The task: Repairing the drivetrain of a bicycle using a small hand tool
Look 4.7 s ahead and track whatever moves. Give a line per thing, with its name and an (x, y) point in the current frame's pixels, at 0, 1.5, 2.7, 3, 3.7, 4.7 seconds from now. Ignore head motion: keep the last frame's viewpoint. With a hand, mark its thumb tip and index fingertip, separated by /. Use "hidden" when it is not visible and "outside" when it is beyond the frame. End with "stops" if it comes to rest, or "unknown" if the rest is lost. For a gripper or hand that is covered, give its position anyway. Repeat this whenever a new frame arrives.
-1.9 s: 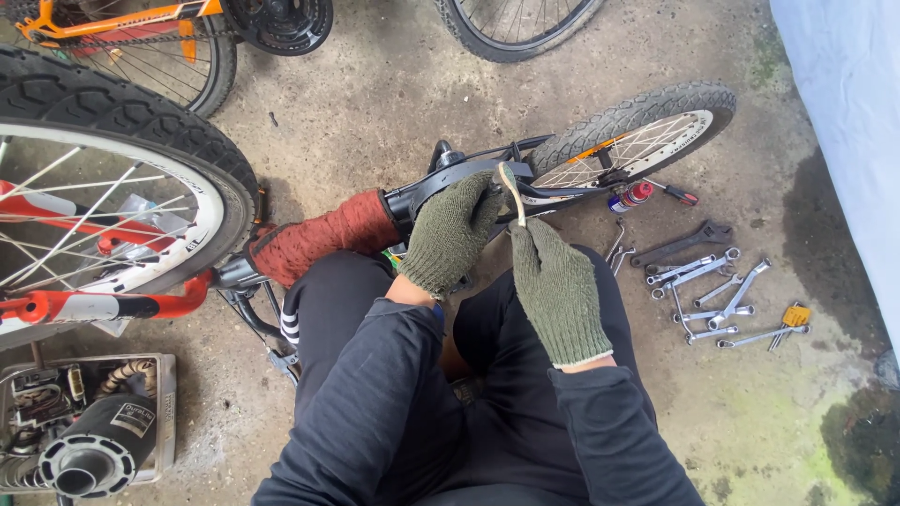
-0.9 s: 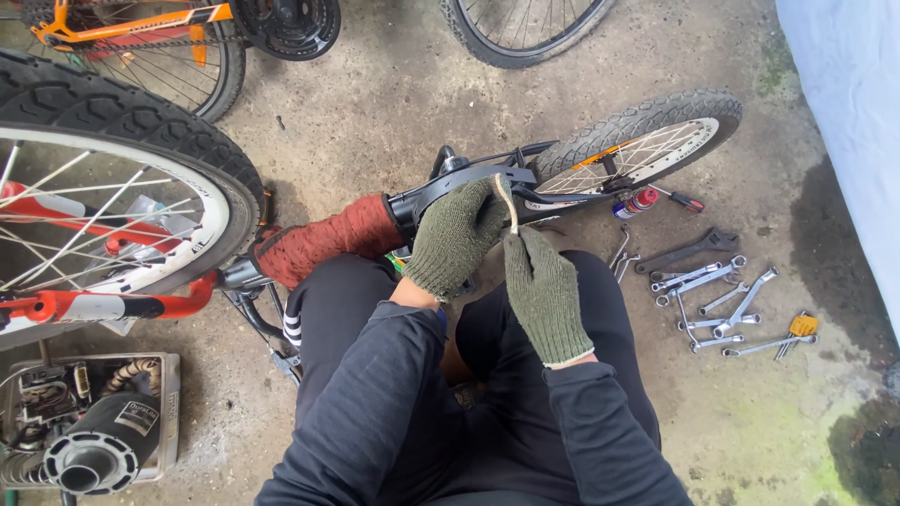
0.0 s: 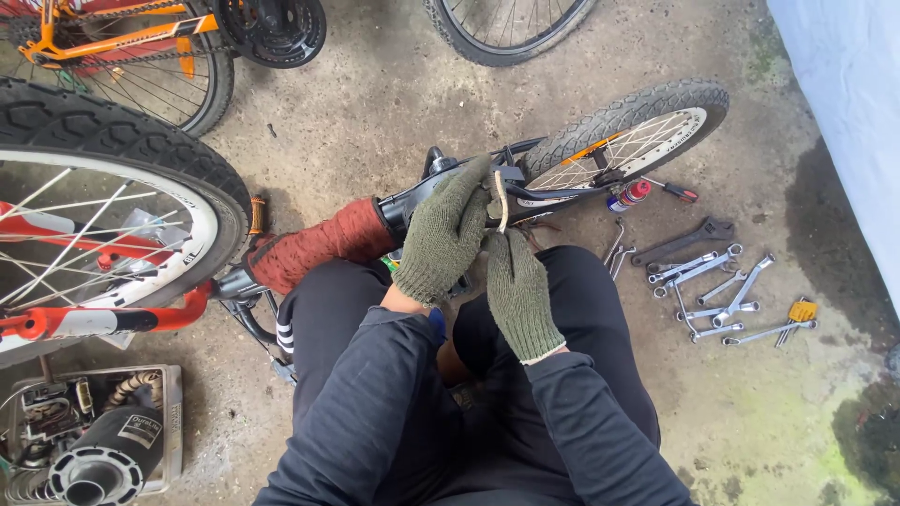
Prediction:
old white toothbrush: (505, 211) (475, 242) (447, 246) (458, 241) (467, 234) (467, 234)
black bicycle crank with chainring: (488, 190) (478, 197) (433, 229) stops
left hand: (481, 190)/(486, 152) (475, 193)/(474, 169) (391, 237)/(384, 215) (392, 236)/(382, 215) (396, 236)/(388, 216) (396, 236)/(392, 213)
right hand: (480, 235)/(498, 228) (470, 259)/(446, 272) (450, 262)/(458, 271) (451, 259)/(455, 274) (450, 256)/(458, 263) (452, 269)/(453, 270)

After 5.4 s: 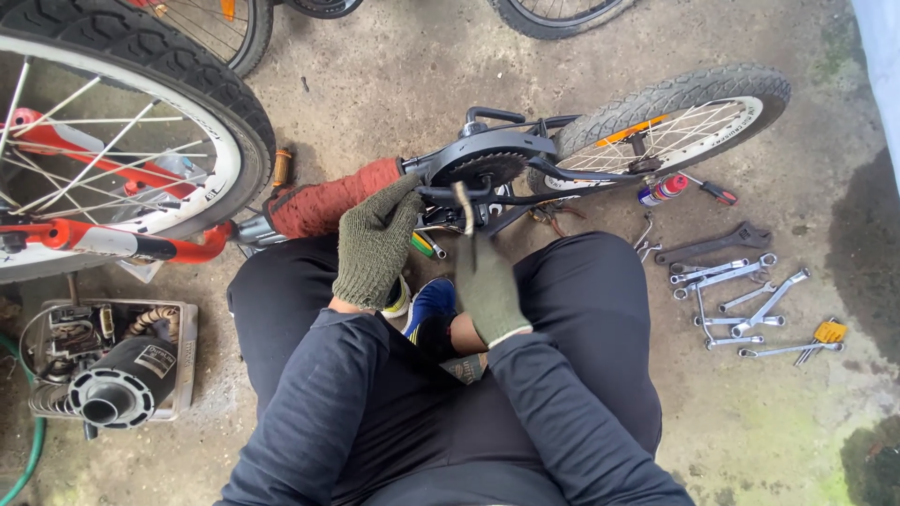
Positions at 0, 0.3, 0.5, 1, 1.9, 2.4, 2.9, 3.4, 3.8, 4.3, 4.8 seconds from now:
old white toothbrush: (468, 218) (454, 219) (497, 207) (463, 220) (475, 214) (478, 211) (458, 220) (492, 212) (491, 211) (447, 226) (478, 213)
right hand: (465, 246)/(464, 245) (445, 247)/(451, 242) (471, 233)/(484, 233) (451, 263)/(457, 246) (461, 255)/(466, 246) (446, 250)/(449, 238) (445, 246)/(454, 240) (469, 251)/(474, 238) (467, 246)/(468, 247) (442, 253)/(441, 253) (451, 248)/(454, 243)

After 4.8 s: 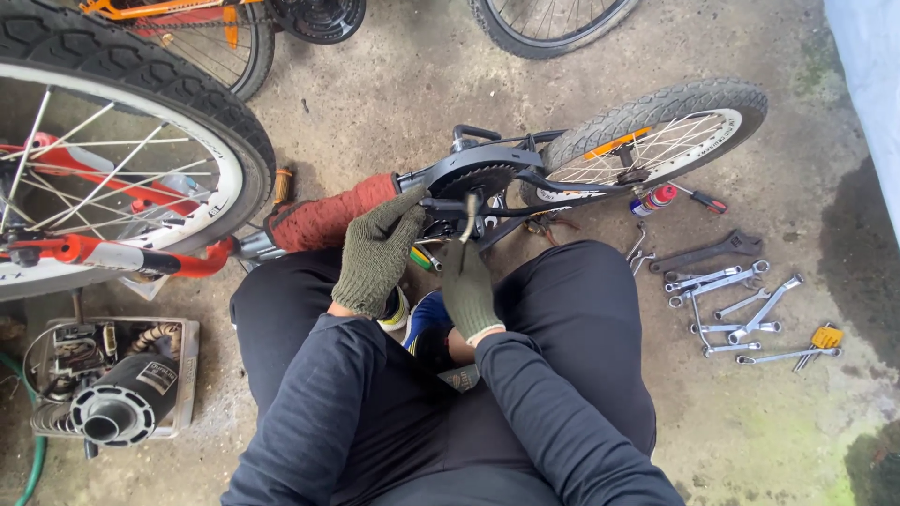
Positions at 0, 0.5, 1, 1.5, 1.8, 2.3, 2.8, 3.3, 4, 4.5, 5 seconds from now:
old white toothbrush: (470, 225) (446, 229) (452, 229) (476, 225) (418, 280) (500, 217) (505, 203) (471, 267) (483, 251) (461, 224) (474, 210)
black bicycle crank with chainring: (450, 205) (459, 207) (462, 206) (457, 207) (463, 197) (474, 189) (474, 179) (475, 191) stops
left hand: (423, 211)/(424, 189) (422, 210)/(423, 187) (427, 212)/(430, 190) (434, 214)/(437, 190) (447, 194)/(454, 170) (456, 183)/(457, 160) (459, 208)/(463, 169) (478, 269)/(468, 247) (475, 265)/(475, 243) (467, 236)/(454, 230) (460, 223)/(447, 216)
right hand: (445, 259)/(447, 254) (426, 262)/(432, 252) (433, 249)/(435, 251) (443, 241)/(438, 252) (426, 287)/(427, 290) (527, 222)/(521, 202) (522, 215)/(520, 184) (498, 283)/(499, 265) (485, 292)/(499, 263) (484, 326)/(482, 298) (487, 290)/(497, 258)

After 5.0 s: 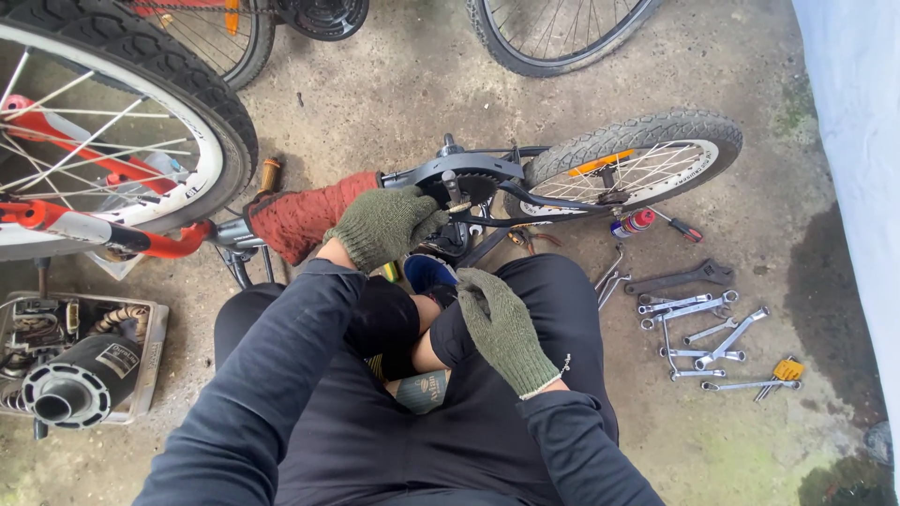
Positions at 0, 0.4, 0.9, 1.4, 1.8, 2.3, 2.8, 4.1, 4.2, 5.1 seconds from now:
old white toothbrush: (453, 211) (447, 203) (447, 199) (457, 202) (432, 174) (446, 200) (447, 202) (451, 197) stops
left hand: (439, 222)/(426, 215) (435, 215)/(422, 214) (436, 206)/(426, 204) (445, 210)/(433, 210) (433, 188)/(421, 192) (441, 209)/(425, 214) (443, 210)/(424, 216) (444, 200)/(431, 203) (441, 202)/(430, 199) (451, 205)/(430, 164)
right hand: (460, 291)/(472, 261) (459, 273)/(469, 257) (464, 267)/(472, 253) (460, 270)/(482, 255) (459, 264)/(479, 245) (464, 263)/(484, 240) (471, 243)/(502, 214) (454, 224)/(486, 203) (454, 226)/(486, 205) (453, 231)/(482, 219)

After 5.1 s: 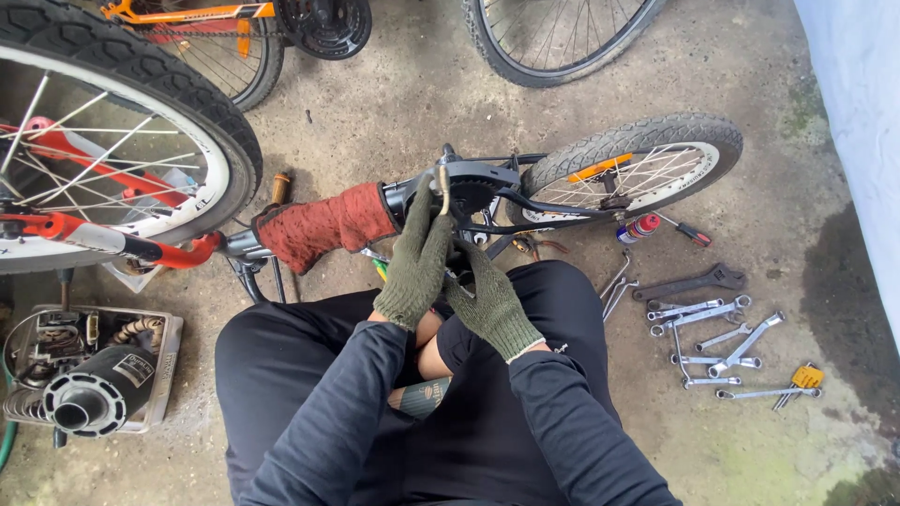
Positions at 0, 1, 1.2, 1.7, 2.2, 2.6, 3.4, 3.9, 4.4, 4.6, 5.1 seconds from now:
old white toothbrush: (446, 201) (487, 222) (486, 222) (487, 208) (512, 202) (485, 243) (470, 247) (465, 245) (472, 241) (441, 252) (479, 229)
black bicycle crank with chainring: (442, 195) (465, 200) (464, 202) (464, 202) (471, 203) (472, 207) (481, 203) (478, 201) (481, 202) stops
left hand: (448, 212)/(428, 174) (454, 234)/(452, 199) (446, 270)/(445, 241) (412, 313)/(414, 288) (399, 296)/(407, 281) (408, 254)/(396, 221) (445, 195)/(445, 153) stops
right hand: (454, 238)/(483, 226) (463, 248)/(486, 235) (468, 253)/(490, 240) (486, 249)/(500, 242) (505, 245)/(515, 233) (484, 269)/(467, 281) (460, 260)/(454, 267) (462, 264)/(450, 269) (456, 263)/(456, 259) (434, 279)/(439, 268) (476, 258)/(482, 246)

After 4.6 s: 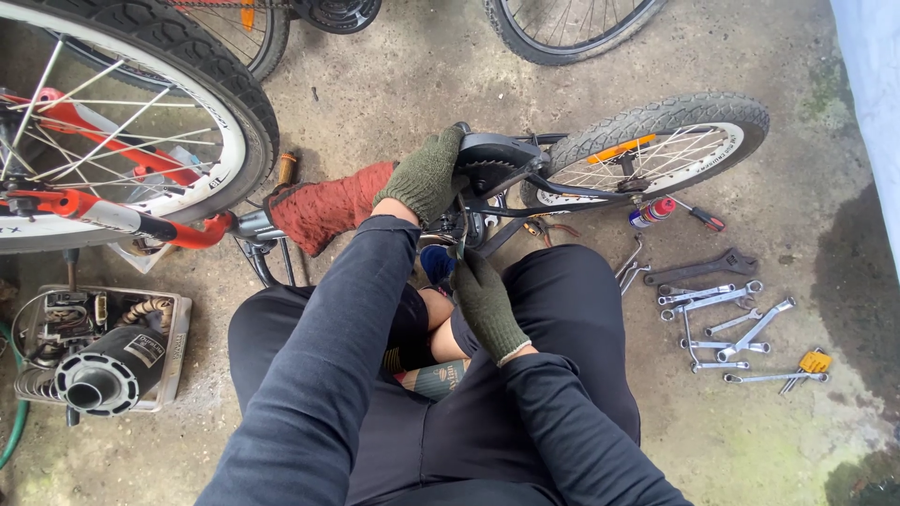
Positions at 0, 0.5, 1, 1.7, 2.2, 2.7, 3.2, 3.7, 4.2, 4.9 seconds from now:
old white toothbrush: (464, 233) (504, 210) (566, 191) (510, 216) (509, 217) (518, 214) (529, 201) (506, 213) (514, 204) (464, 229)
right hand: (457, 260)/(461, 249) (502, 239)/(507, 227) (545, 231)/(551, 219) (536, 226)/(538, 219) (526, 222)/(536, 207) (535, 226)/(542, 208) (548, 217)/(556, 204) (530, 221)/(534, 214) (535, 216)/(537, 211) (475, 260)/(478, 264)

